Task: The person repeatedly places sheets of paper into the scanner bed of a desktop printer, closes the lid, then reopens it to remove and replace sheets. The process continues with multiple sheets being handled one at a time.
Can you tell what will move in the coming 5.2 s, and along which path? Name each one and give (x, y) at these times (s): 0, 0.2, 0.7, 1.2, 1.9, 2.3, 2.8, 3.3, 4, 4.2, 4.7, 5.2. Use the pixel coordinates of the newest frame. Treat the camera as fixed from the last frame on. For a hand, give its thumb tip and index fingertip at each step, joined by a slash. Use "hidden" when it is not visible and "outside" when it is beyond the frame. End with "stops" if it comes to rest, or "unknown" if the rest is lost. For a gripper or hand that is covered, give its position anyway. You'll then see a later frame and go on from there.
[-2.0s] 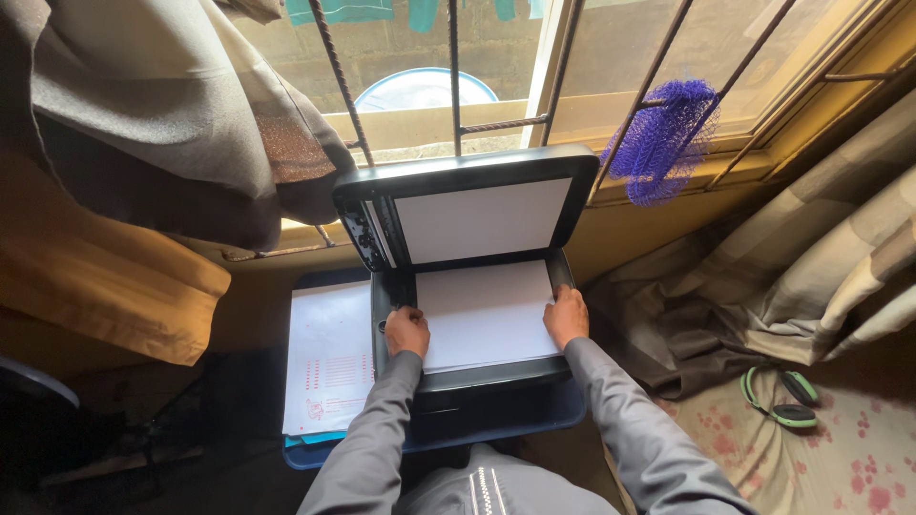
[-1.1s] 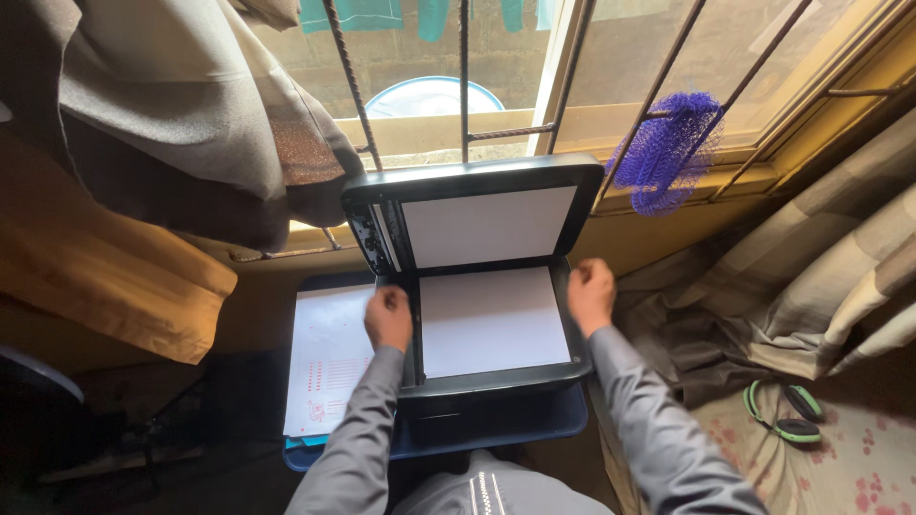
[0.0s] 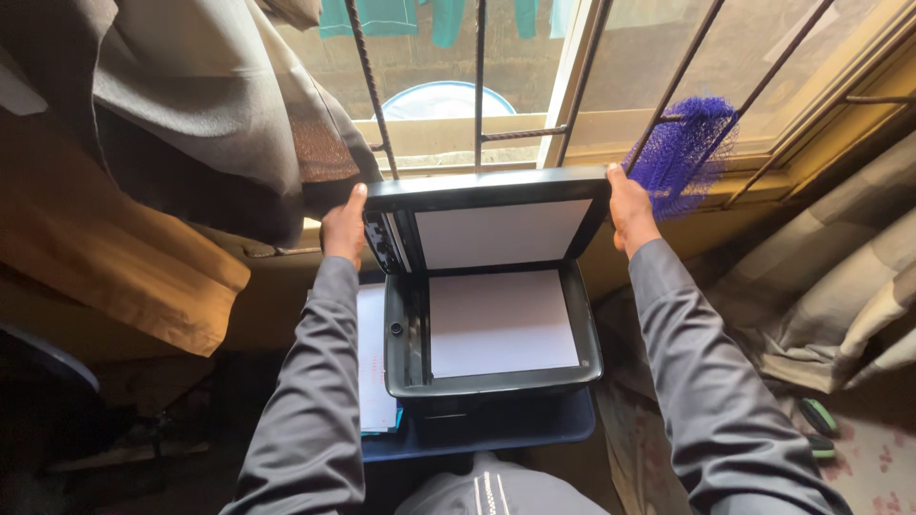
dark gray scanner lid: (490, 223) (488, 229) (495, 273) (496, 307) (491, 318) (491, 317) (492, 318) (492, 318) (492, 316) (493, 316) (497, 294) (492, 245)
left hand: (361, 185)/(362, 200) (359, 208)/(359, 216) (366, 300)/(368, 297) (388, 374)/(379, 338) (395, 396)/(381, 358) (407, 397)/(379, 355) (411, 393)/(379, 351) (410, 392)/(379, 351) (412, 400)/(378, 351) (411, 400)/(379, 351) (398, 358)/(370, 319) (383, 240)/(368, 249)
right hand: (615, 165)/(607, 174) (621, 184)/(609, 192) (635, 274)/(626, 266) (614, 340)/(613, 321) (592, 365)/(600, 339) (587, 365)/(604, 338) (589, 365)/(605, 334) (588, 366)/(604, 335) (576, 385)/(607, 330) (579, 386)/(608, 331) (599, 343)/(621, 298) (600, 230)/(609, 211)

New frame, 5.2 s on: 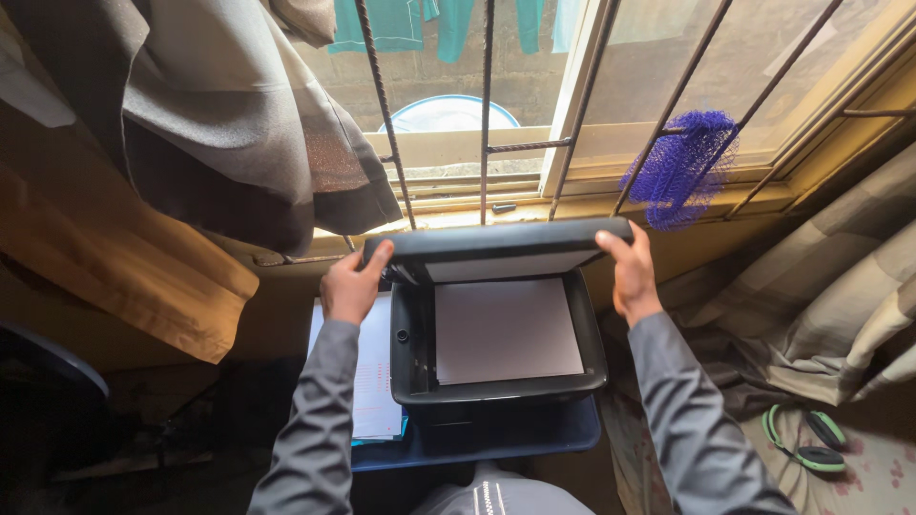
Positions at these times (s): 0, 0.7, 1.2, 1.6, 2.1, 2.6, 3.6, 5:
dark gray scanner lid: (497, 252) (495, 224) (497, 227) (494, 228) (501, 222) stops
paper sheet with red print: (369, 368) (369, 368) (369, 368) (369, 368) (369, 368) (369, 368) (212, 353) (192, 360)
left hand: (390, 246)/(375, 255) (393, 184)/(362, 204) (383, 187)/(358, 204) (368, 207)/(345, 219) (357, 338)/(348, 339) (340, 424)/(336, 432) (355, 410)/(344, 434) (356, 425)/(338, 445)
right hand: (604, 237)/(613, 218) (596, 170)/(602, 172) (592, 176)/(620, 172) (586, 200)/(633, 188) (487, 331)/(495, 300) (372, 368)/(361, 350) (367, 318)/(362, 307) (357, 307)/(353, 306)

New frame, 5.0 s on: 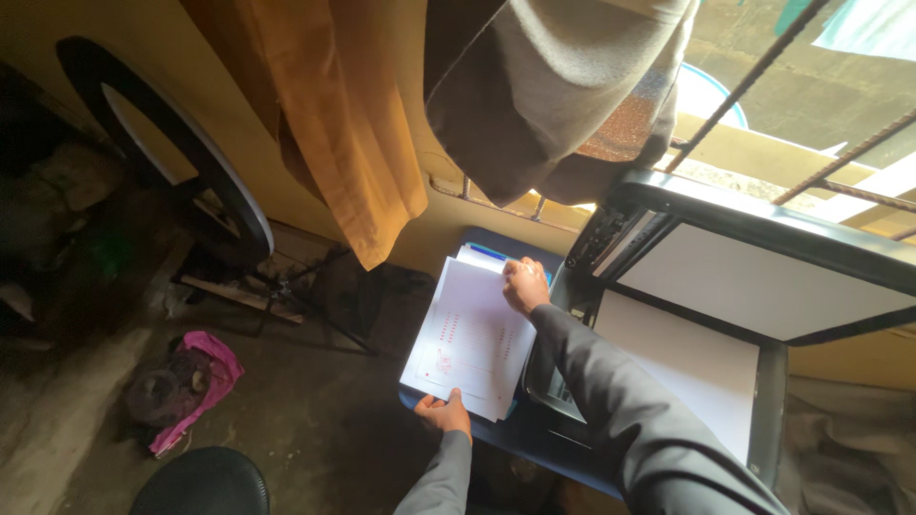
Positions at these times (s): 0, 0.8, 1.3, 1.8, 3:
paper sheet with red print: (471, 338) (484, 291) (581, 344) (652, 382) (652, 381)
left hand: (457, 390)/(432, 398) (436, 342)/(427, 340) (532, 365)/(540, 350) (622, 374)/(631, 370) (618, 375)/(629, 373)
right hand: (511, 279)/(507, 276) (572, 282)/(567, 269) (712, 407)/(704, 390) (820, 494)/(805, 481) (825, 492)/(806, 477)

